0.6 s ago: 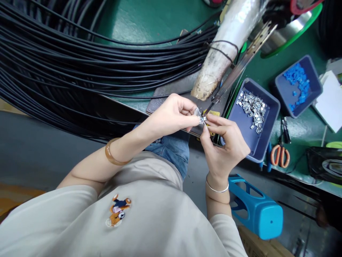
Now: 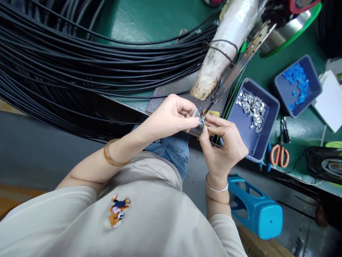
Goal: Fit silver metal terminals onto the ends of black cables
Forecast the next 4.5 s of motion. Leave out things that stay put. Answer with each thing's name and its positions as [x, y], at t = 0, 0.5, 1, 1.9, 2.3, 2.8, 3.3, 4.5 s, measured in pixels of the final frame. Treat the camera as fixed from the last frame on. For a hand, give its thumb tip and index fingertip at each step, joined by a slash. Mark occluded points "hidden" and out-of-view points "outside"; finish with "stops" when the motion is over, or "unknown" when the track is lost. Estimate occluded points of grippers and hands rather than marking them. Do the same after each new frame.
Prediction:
black cable: [110, 121] [106, 124] [106, 122] [108, 121] [107, 121] [102, 134] [83, 130] [103, 127]
silver metal terminal: [203, 120] [203, 123] [202, 119] [203, 119] [202, 120] [197, 129] [193, 138] [199, 133]
left hand: [193, 123]/[191, 130] [194, 128]/[192, 132] [194, 122]/[190, 126] [196, 124]/[192, 130] [195, 124]/[195, 129] [189, 155]/[185, 161] [187, 142]/[182, 146] [194, 136]/[190, 141]
right hand: [204, 129]/[204, 133] [204, 130]/[204, 133] [204, 127]/[204, 129] [204, 128]/[203, 129] [202, 129]/[203, 131] [245, 140]/[250, 145] [200, 138]/[200, 139] [198, 138]/[197, 136]

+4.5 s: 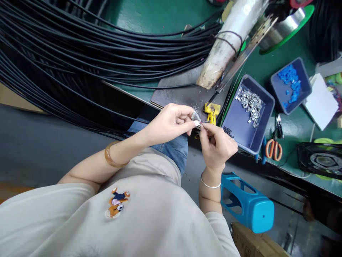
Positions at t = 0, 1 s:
silver metal terminal: [202, 122] [203, 110]
left hand: [197, 125]/[194, 129] [200, 111]/[193, 116]
right hand: [201, 128]/[200, 126] [204, 120]/[204, 122]

